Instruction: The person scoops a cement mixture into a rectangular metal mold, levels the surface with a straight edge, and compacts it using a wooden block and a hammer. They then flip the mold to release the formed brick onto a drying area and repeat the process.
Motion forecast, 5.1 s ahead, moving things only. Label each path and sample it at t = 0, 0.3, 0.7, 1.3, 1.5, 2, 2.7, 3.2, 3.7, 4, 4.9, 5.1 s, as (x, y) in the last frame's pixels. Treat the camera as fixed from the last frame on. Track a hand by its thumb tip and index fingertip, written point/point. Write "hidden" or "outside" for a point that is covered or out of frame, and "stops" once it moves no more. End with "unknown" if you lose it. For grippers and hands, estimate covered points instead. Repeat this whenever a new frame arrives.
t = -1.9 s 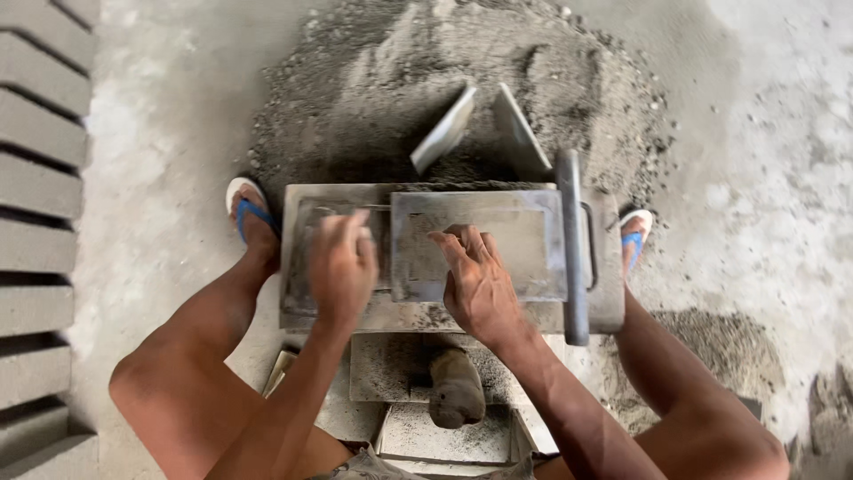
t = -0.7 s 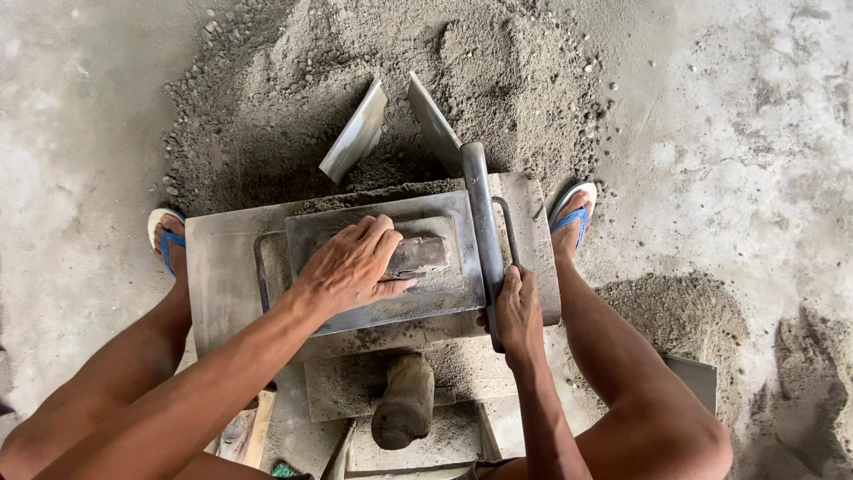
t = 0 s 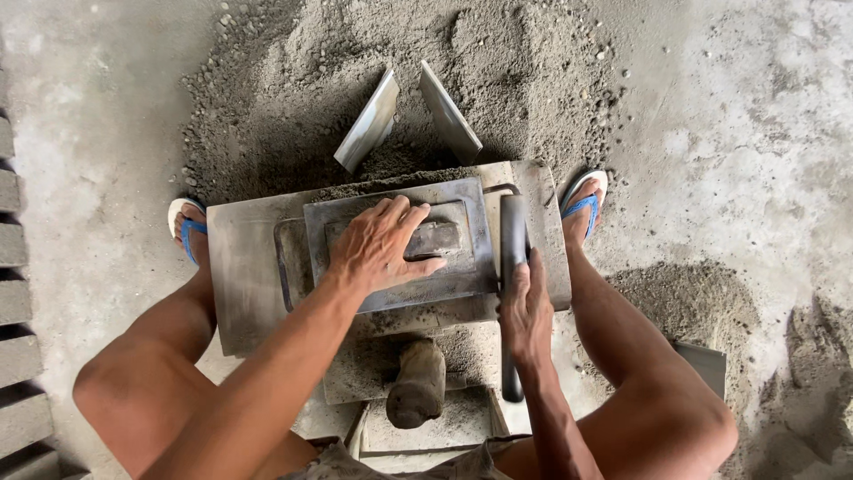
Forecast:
rectangular metal mold with handles: (400, 245) (400, 245) (400, 245) (400, 245) (400, 245) (400, 245) (400, 245) (400, 245) (400, 245) (395, 258) (416, 341) (429, 427)
metal press lid with raised grip: (404, 241) (385, 249) (376, 250) (382, 256) (385, 247) (396, 253) (403, 241) (398, 251) (398, 251) (397, 258) (417, 358) (427, 438)
steel pipe: (513, 296) (451, 276) (432, 267) (423, 294) (421, 298) (427, 300) (429, 302) (513, 300) (528, 241) stops
left hand: (443, 270)/(422, 216) (416, 281)/(394, 218) (382, 295)/(356, 225) (378, 293)/(355, 226) (380, 297)/(357, 226) (384, 297)/(359, 227) (384, 297)/(359, 230) (344, 249)/(318, 209) (298, 221)/(299, 226) (291, 225)/(300, 237) (326, 271)/(317, 269) (317, 393)/(324, 412)
right hand: (525, 260)/(529, 248) (426, 271)/(436, 279) (383, 275)/(403, 280) (383, 264)/(392, 280) (396, 274)/(404, 291) (403, 271)/(410, 298) (392, 277)/(406, 310) (500, 265)/(492, 298) (533, 242)/(544, 227) (499, 193)/(495, 190) (551, 348)/(532, 353) (564, 379)/(550, 393)

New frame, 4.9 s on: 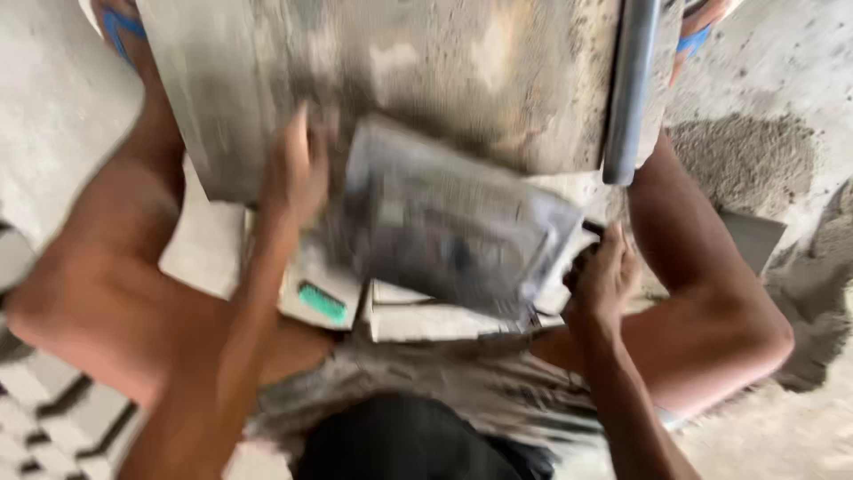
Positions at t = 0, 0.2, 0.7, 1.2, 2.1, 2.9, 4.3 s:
rectangular metal mold with handles: (453, 220) (462, 311) (453, 238) (463, 252) (463, 252) (463, 252) hidden
metal press lid with raised grip: (456, 240) (459, 322) (464, 322) (464, 322) (407, 287) (229, 140) hidden
left hand: (330, 123)/(314, 121) (331, 275)/(339, 293) (360, 221)/(367, 227) (388, 270)/(389, 277) (442, 317)/(409, 262) (308, 206)/(301, 200) unknown
right hand: (616, 231)/(589, 236) (615, 263)/(593, 277) (554, 216)/(537, 224) (598, 291)/(578, 272) (474, 299)/(463, 265) (566, 191)/(540, 171) unknown

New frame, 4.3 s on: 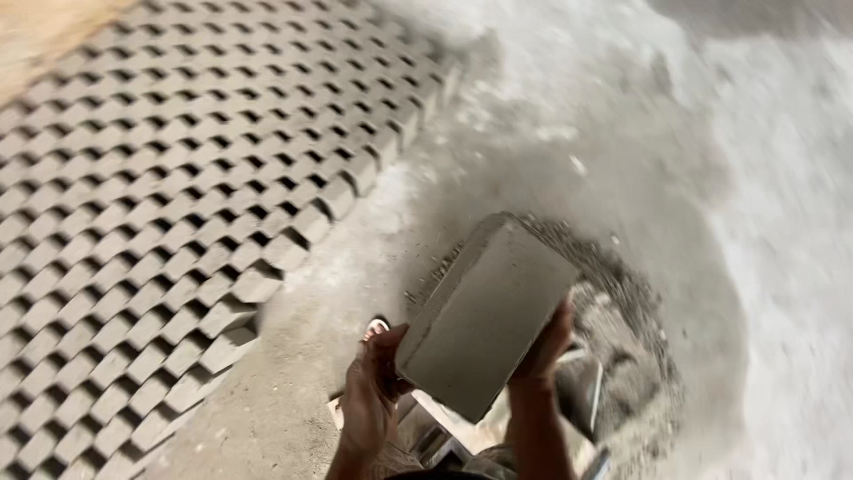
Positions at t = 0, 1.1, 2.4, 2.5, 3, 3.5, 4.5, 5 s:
freshly formed cement brick: (486, 317) (54, 306) (286, 321) (287, 321) (282, 315) (282, 315) hidden hidden
black rectangular base plate: hidden outside (275, 330) (275, 331) (272, 327) (244, 321) outside outside
left hand: (364, 353)/(408, 336) outside (272, 334)/(277, 333) (271, 335)/(278, 333) (265, 338)/(270, 339) (229, 334)/(244, 333) (554, 434)/(531, 441) outside
right hand: (559, 298)/(535, 289) (119, 257)/(117, 232) (280, 314)/(284, 316) (280, 316)/(286, 319) (284, 321)/(301, 324) (272, 311)/(302, 293) outside outside

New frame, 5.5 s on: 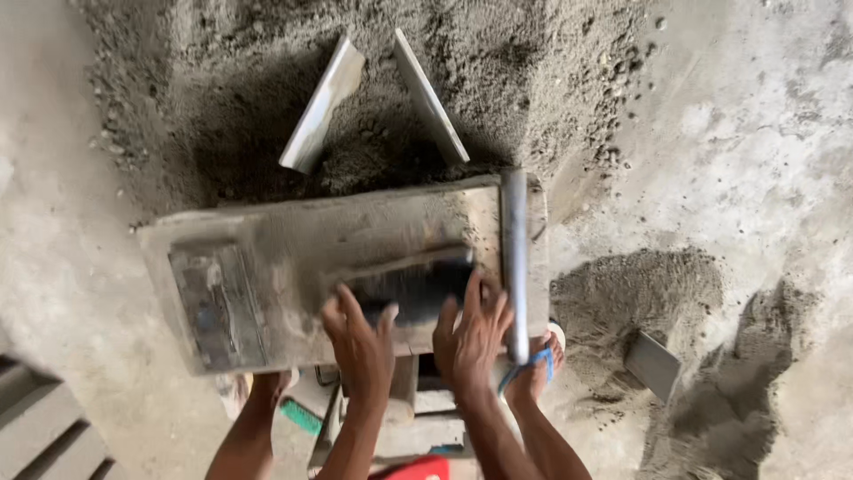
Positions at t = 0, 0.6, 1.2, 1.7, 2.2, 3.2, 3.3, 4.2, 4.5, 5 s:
rectangular metal mold with handles: (386, 383) (386, 383) (386, 383) (386, 383) (386, 383) (386, 383) (386, 383) (409, 368) (402, 446) (382, 287)
black rectangular base plate: (407, 287) (350, 315) (350, 315) (350, 315) (350, 315) (359, 335) (360, 347) (368, 321) stops
red seat pad: (416, 469) (416, 469) outside outside outside hidden hidden (363, 479) hidden hidden
left hand: (391, 308)/(336, 285) (332, 378)/(288, 354) outside (247, 360)/(264, 357) (276, 371)/(270, 373) (310, 414)/(323, 395) (310, 431)/(315, 413) (326, 375)/(325, 369) (258, 443)/(282, 452) (215, 316)/(244, 316)
right hand: (449, 303)/(474, 275) (447, 369)/(461, 343) outside outside/(459, 470) outside/(489, 454) (395, 357)/(404, 372) (404, 367)/(413, 390) (480, 366)/(484, 358) (519, 428)/(510, 449) (502, 291)/(491, 290)

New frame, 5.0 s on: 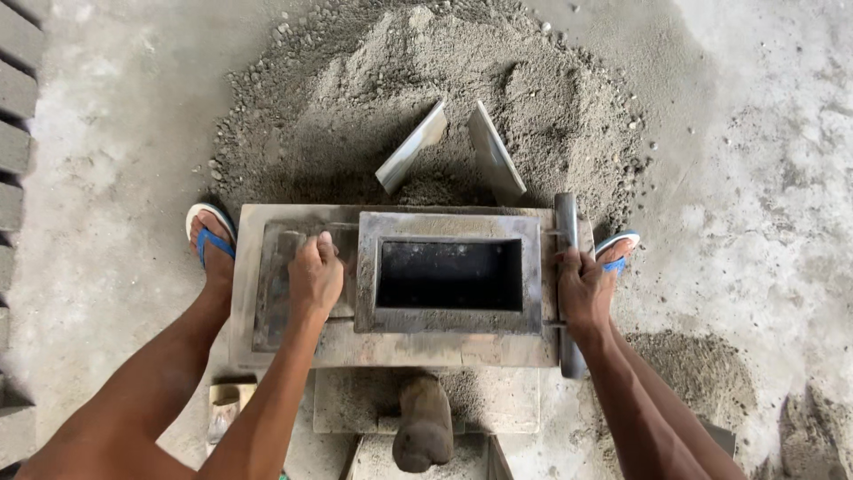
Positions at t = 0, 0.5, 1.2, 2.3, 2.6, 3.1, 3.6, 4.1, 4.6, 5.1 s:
pale flat scraper board: (412, 145) (423, 132) (360, 44) (393, 149) (388, 119) (389, 143) (418, 148) (446, 240) (349, 151) (390, 221)
grey flat scraper board: (496, 152) (496, 140) (429, 7) (489, 166) (508, 130) (560, 139) (550, 149) (475, 279) (428, 172) (440, 262)
left hand: (320, 241)/(334, 260) (418, 156)/(402, 152) (363, 50)/(358, 62) (395, 163)/(389, 161) (392, 137)/(384, 137) (386, 173)/(389, 172) (394, 171)/(395, 174) (406, 253)/(420, 249) (356, 164)/(346, 158) (380, 276)/(372, 243)
right hand: (569, 261)/(555, 269) (503, 157)/(511, 146) (442, 16)/(441, 23) (492, 180)/(485, 185) (502, 159)/(496, 159) (547, 172)/(528, 182) (572, 188)/(556, 208) (510, 289)/(501, 291) (457, 181)/(440, 172) (494, 260)/(459, 257)

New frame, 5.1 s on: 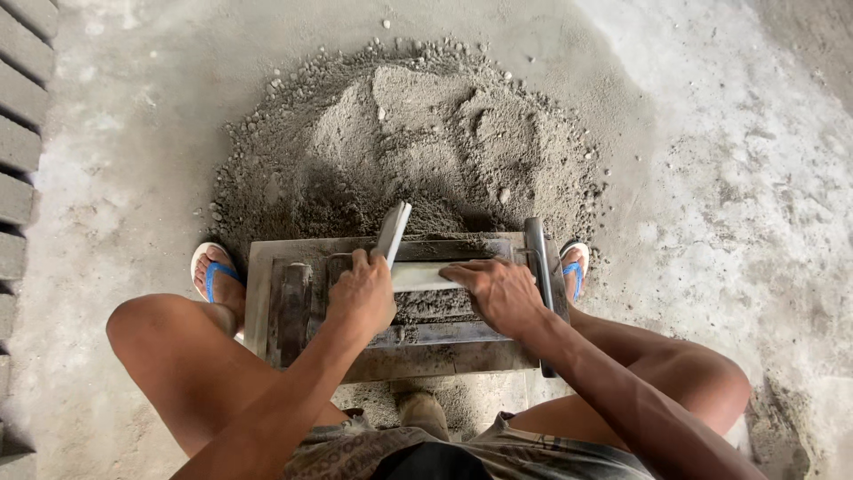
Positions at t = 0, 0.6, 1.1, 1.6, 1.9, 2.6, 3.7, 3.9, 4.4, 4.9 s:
pale flat scraper board: (388, 247) (422, 239) (385, 238) (380, 250) (433, 264) (365, 159) (408, 188) stops
grey flat scraper board: (433, 276) (468, 380) (454, 255) (512, 271) (449, 299) (507, 163) (469, 182) stops
wooden tamper block with handle: hidden hidden hidden hidden hidden hidden hidden hidden (216, 457) (184, 417)
left hand: (383, 292)/(374, 266) (401, 266)/(414, 250) (377, 275)/(370, 254) (392, 296)/(377, 271) (401, 283)/(426, 263) (355, 172)/(346, 167) (328, 272)/(320, 285) (255, 259)/(257, 265) (234, 427)/(205, 423) (191, 413)/(180, 400)
right hand: (476, 272)/(448, 272) (507, 340)/(487, 343) (505, 266)/(478, 251) (529, 321)/(517, 283) (494, 307)/(485, 307) (512, 185)/(514, 187) (550, 274)/(541, 278) (500, 236)/(500, 243) (145, 373)/(172, 377) (115, 348)/(131, 356)

